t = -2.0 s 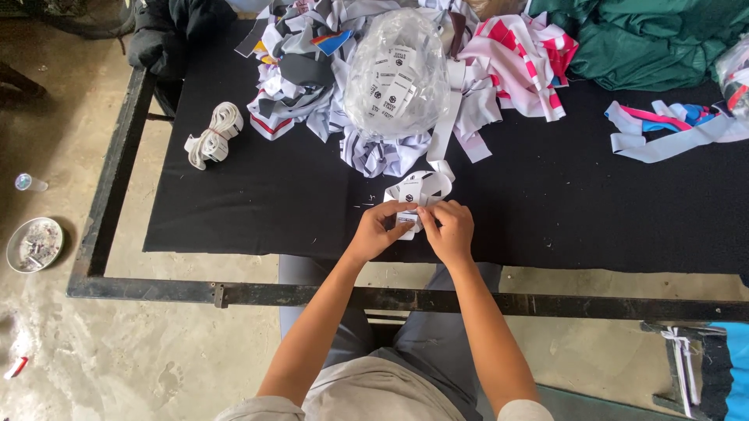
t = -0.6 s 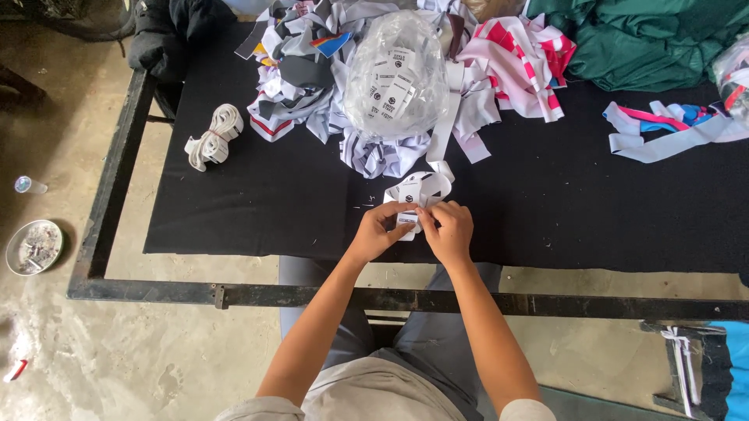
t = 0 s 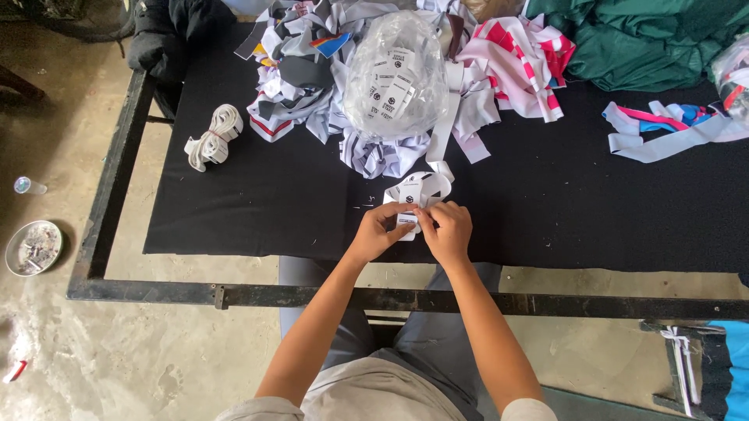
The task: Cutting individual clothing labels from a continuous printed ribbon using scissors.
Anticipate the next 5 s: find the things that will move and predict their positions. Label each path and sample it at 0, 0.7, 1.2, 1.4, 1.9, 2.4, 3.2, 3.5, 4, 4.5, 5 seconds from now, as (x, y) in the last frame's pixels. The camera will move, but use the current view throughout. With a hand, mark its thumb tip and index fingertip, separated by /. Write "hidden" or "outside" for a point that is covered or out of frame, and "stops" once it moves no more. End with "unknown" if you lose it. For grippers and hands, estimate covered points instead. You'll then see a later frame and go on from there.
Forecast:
white printed label ribbon: (424, 191) (423, 190) (423, 189) (422, 190) (414, 187) (419, 191) (416, 189) (401, 192) (415, 194) stops
red and green thread snips: hidden (425, 210) (429, 209) (433, 211) (438, 194) (427, 64) (407, 68) (423, 176) (417, 218) (407, 231) (404, 234)
single cut white label: hidden hidden (408, 213) (410, 214) (411, 204) (396, 87) (386, 97) hidden hidden hidden hidden
left hand: (413, 227)/(416, 206) (408, 221)/(405, 193) (413, 224)/(406, 200) (415, 227)/(405, 194) (405, 216)/(400, 207) (405, 216)/(405, 206) (402, 212)/(402, 201) (394, 203)/(392, 196) (389, 198)/(388, 199) (389, 202)/(387, 189) (391, 207)/(386, 182)
right hand: (416, 209)/(425, 224) (434, 201)/(433, 219) (413, 217)/(415, 213) (414, 216)/(420, 213) (419, 192)/(427, 191) (410, 66)/(422, 76) (401, 80)/(411, 66) (412, 172)/(408, 170) (412, 201)/(409, 196) (406, 217)/(393, 197) (404, 215)/(385, 201)

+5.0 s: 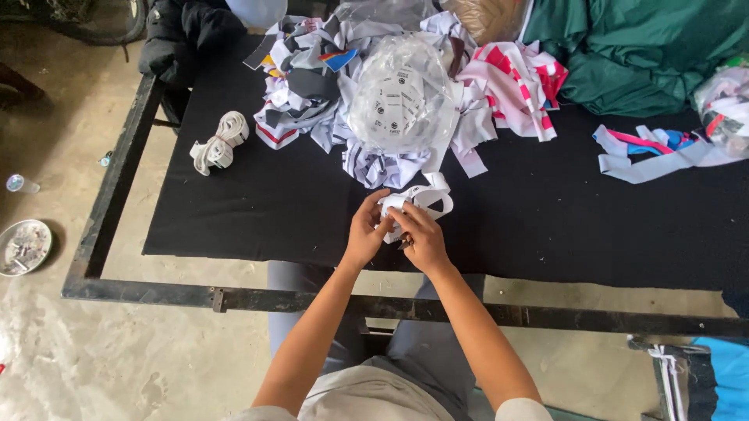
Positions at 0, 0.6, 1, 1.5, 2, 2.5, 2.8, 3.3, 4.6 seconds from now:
white printed label ribbon: (419, 200) (419, 200) (418, 199) (409, 199) (439, 192) (438, 183) (432, 192) (418, 202) (432, 206)
red and green thread snips: (405, 242) (403, 239) (411, 232) (426, 222) (478, 218) (408, 237) (427, 226) (515, 222) (398, 264)
left hand: (393, 216)/(389, 191) (382, 211)/(383, 188) (386, 217)/(387, 191) (388, 224)/(393, 195) (369, 213)/(367, 190) (371, 209)/(368, 190) (390, 227)/(392, 196) (322, 211)/(313, 199) (405, 222)/(411, 224)
right hand: (405, 224)/(388, 210) (409, 227)/(390, 204) (411, 223)/(399, 198) (427, 212)/(426, 186) (470, 205)/(498, 183) (404, 224)/(396, 203) (413, 220)/(405, 195) (504, 203)/(510, 185) (394, 245)/(382, 241)

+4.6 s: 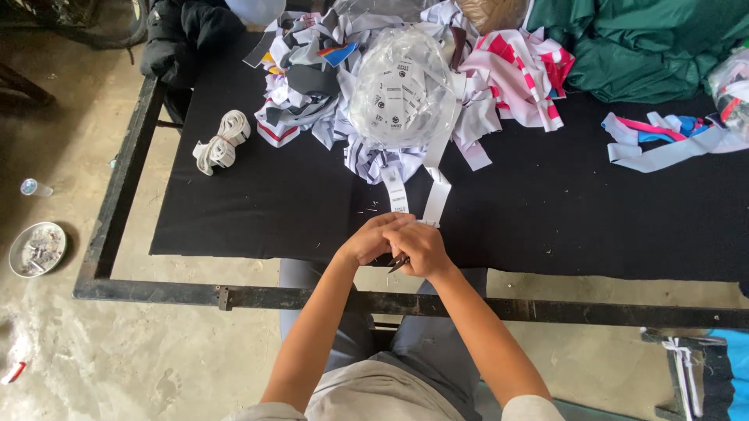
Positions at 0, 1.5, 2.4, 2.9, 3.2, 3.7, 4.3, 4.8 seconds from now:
white printed label ribbon: (433, 201) (421, 215) (402, 198) (411, 204) (420, 198) (423, 197) (436, 211) (426, 201)
red and green thread snips: (399, 261) (465, 206) (451, 204) (451, 203) (438, 212) (446, 210) (486, 206) (431, 217)
left hand: (407, 219)/(413, 220) (386, 214)/(394, 196) (392, 209)/(390, 222) (400, 217)/(393, 195) (396, 214)/(390, 192) (396, 216)/(389, 191) (414, 233)/(411, 202) (396, 214)/(385, 190)
right hand: (395, 242)/(383, 238) (442, 199)/(443, 196) (433, 201)/(434, 188) (438, 200)/(433, 181) (425, 219)/(419, 197) (433, 202)/(425, 208) (477, 190)/(472, 178) (416, 217)/(403, 202)

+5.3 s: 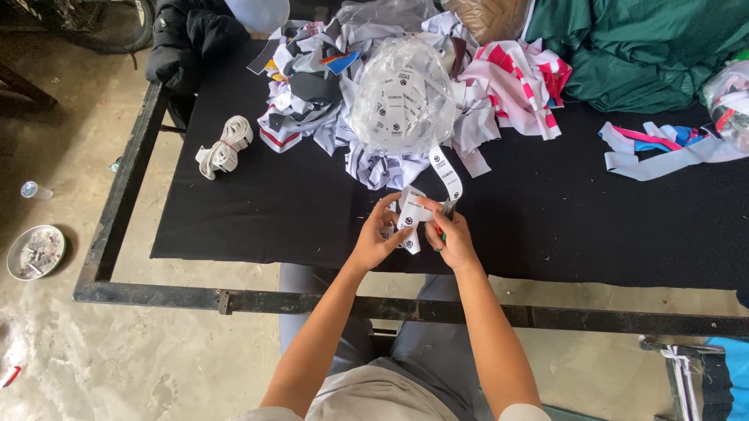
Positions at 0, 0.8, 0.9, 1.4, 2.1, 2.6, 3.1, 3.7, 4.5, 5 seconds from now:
white printed label ribbon: (415, 208) (428, 202) (430, 204) (426, 204) (443, 205) (460, 205) (447, 206) (431, 211) (444, 199) (447, 202)
red and green thread snips: (445, 219) (465, 215) (477, 212) (458, 222) (502, 216) (520, 223) (483, 213) (467, 212) (483, 214) (494, 212)
left hand: (410, 232)/(401, 195) (416, 231)/(406, 203) (410, 229)/(402, 203) (416, 233)/(406, 196) (398, 222)/(395, 198) (383, 223)/(389, 194) (384, 230)/(375, 195) (429, 249)/(418, 238) (412, 233)/(407, 207) (398, 221)/(394, 200)
right hand: (438, 211)/(420, 199) (465, 201)/(444, 187) (479, 198)/(458, 178) (454, 208)/(428, 196) (505, 196)/(500, 181) (532, 204)/(534, 192) (477, 194)/(467, 186) (463, 203)/(446, 184) (484, 199)/(468, 174) (481, 198)/(489, 179)

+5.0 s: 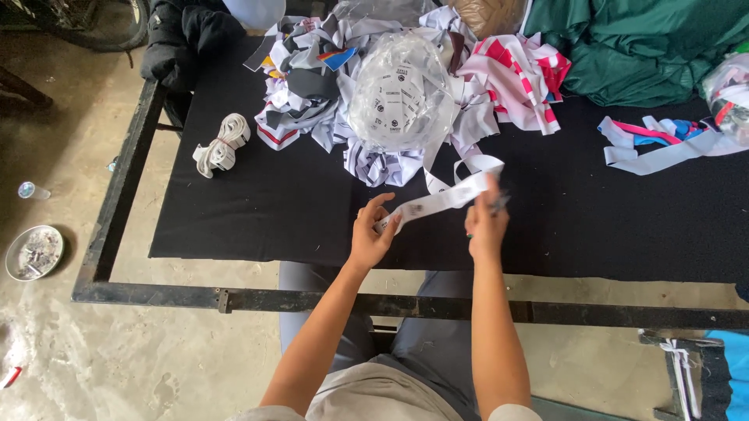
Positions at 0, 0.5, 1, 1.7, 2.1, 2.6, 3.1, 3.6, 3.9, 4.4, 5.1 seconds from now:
white printed label ribbon: (447, 198) (448, 197) (442, 192) (446, 189) (442, 191) (407, 208) (401, 214) (419, 187) (412, 190) (399, 210) (486, 182)
red and green thread snips: (494, 207) (428, 223) (433, 220) (494, 211) (436, 222) (421, 239) (501, 216) (493, 213) (479, 214) (445, 221) (578, 201)
left hand: (397, 218)/(393, 196) (386, 209)/(382, 193) (395, 215)/(387, 190) (404, 223)/(397, 194) (400, 218)/(400, 204) (357, 200)/(362, 190) (316, 204)/(320, 192) (374, 223)/(350, 180) (386, 229)/(377, 183) (400, 221)/(402, 213) (386, 209)/(393, 213)
right hand: (481, 194)/(489, 175) (402, 226)/(402, 199) (418, 224)/(405, 203) (492, 196)/(486, 171) (427, 225)/(412, 211) (405, 245)/(397, 258) (505, 200)/(491, 217) (490, 199)/(480, 173) (476, 206)/(455, 178) (434, 219)/(413, 194) (599, 177)/(593, 154)

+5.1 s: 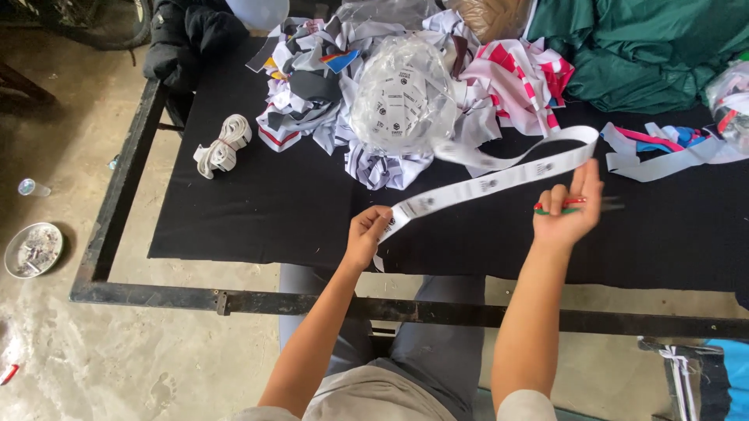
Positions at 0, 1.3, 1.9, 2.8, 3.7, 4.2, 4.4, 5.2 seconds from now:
white printed label ribbon: (487, 185) (488, 205) (489, 204) (488, 205) (467, 186) (468, 179) (466, 186) (470, 202)
red and green thread snips: (579, 205) (451, 211) (448, 211) (452, 213) (482, 218) (463, 209) (426, 222) (437, 215)
left hand: (386, 212)/(393, 215) (409, 220)/(407, 203) (395, 203)/(397, 205) (397, 205)/(392, 197) (375, 193)/(375, 189) (366, 194)/(367, 191) (366, 193)/(367, 191) (394, 201)/(400, 195)
right hand: (600, 180)/(595, 157) (432, 201)/(434, 208) (429, 201)/(429, 208) (439, 203)/(435, 181) (478, 197)/(494, 177) (453, 200)/(459, 195) (412, 215)/(412, 197) (417, 213)/(413, 195)

